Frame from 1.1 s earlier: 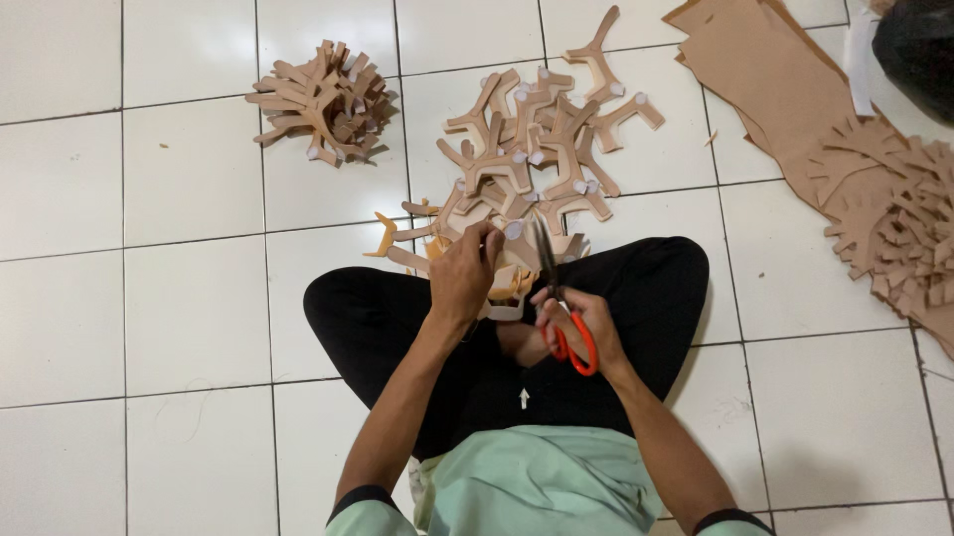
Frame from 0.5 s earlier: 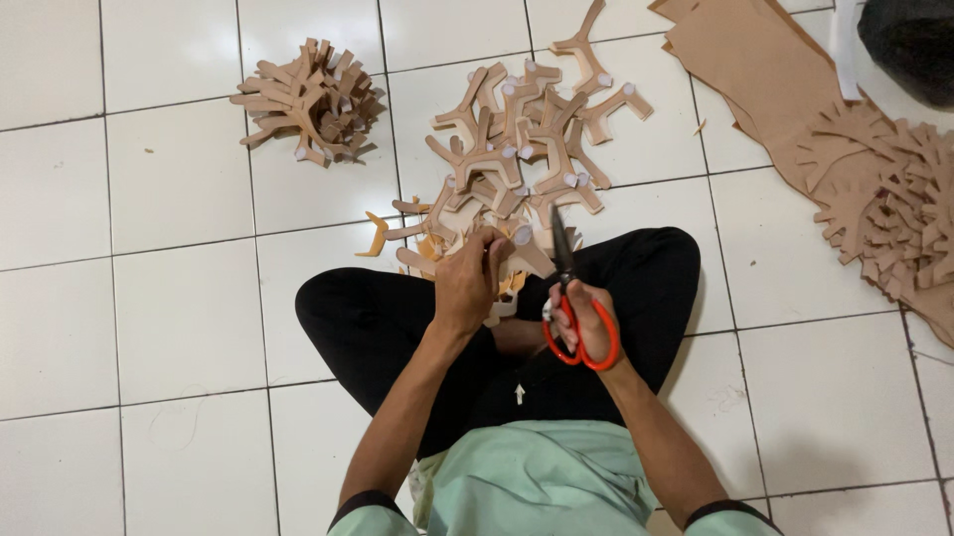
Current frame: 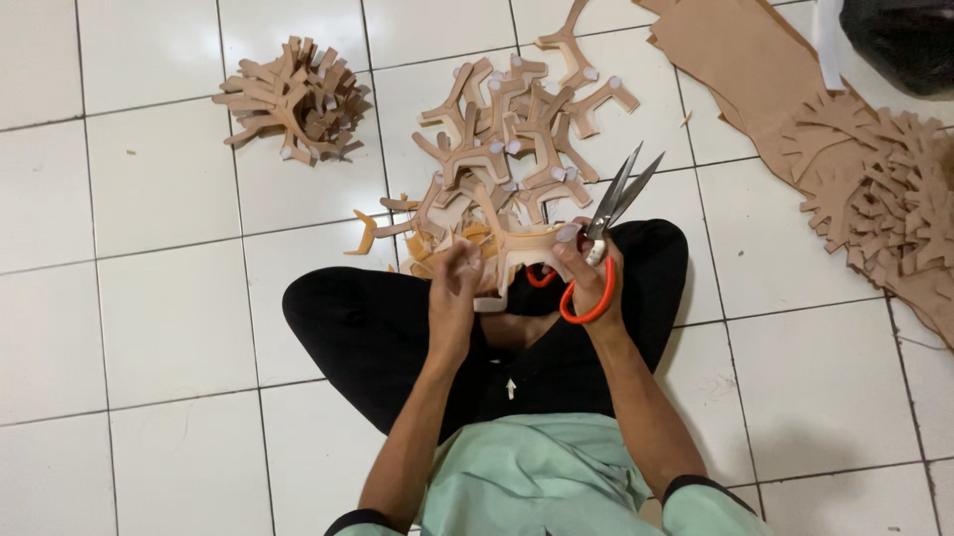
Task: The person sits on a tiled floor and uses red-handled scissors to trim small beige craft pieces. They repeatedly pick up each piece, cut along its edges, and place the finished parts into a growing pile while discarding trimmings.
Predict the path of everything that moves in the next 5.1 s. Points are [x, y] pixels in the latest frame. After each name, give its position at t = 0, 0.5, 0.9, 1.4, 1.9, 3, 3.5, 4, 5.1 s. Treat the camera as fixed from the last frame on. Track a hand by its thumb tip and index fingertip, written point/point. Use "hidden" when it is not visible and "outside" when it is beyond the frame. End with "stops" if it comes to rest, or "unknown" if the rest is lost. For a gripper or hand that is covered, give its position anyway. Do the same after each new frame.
red-handled scissors: [595, 238] [540, 290] [542, 285] [559, 249] [551, 269] [566, 283] [546, 304] [571, 252] [555, 329]
beige and yellow branched craft piece: [514, 246] [469, 240] [471, 245] [502, 230] [499, 256] [486, 239] [476, 236] [522, 279] [507, 315]
left hand: [475, 262]/[462, 241] [467, 258]/[463, 245] [482, 264]/[477, 249] [495, 284]/[495, 266] [499, 269]/[495, 265] [480, 261]/[481, 254] [465, 257]/[464, 249] [517, 295]/[504, 275] [489, 270]/[491, 262]
right hand: [561, 248]/[566, 224] [519, 315]/[546, 281] [521, 309]/[551, 273] [524, 276]/[532, 253] [521, 278]/[533, 259] [573, 290]/[549, 303] [571, 289]/[535, 330] [537, 254]/[550, 237] [570, 329]/[555, 356]

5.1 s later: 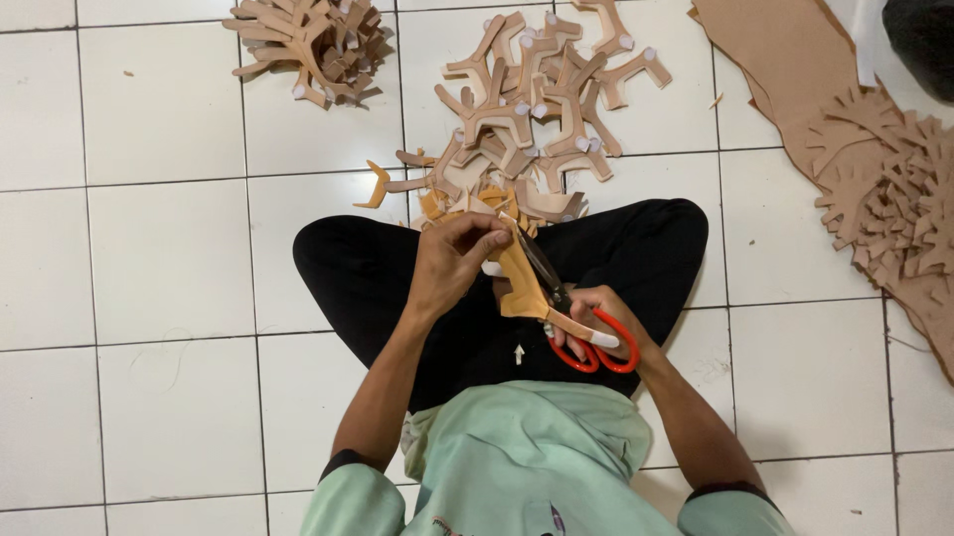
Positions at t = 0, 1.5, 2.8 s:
red-handled scissors: [562, 302] [607, 235] [545, 289]
beige and yellow branched craft piece: [517, 283] [569, 213] [476, 214]
left hand: [503, 235]/[506, 228] [555, 257]/[541, 217] [486, 218]/[477, 195]
right hand: [579, 302]/[558, 329] [575, 238]/[582, 235] [541, 300]/[538, 315]

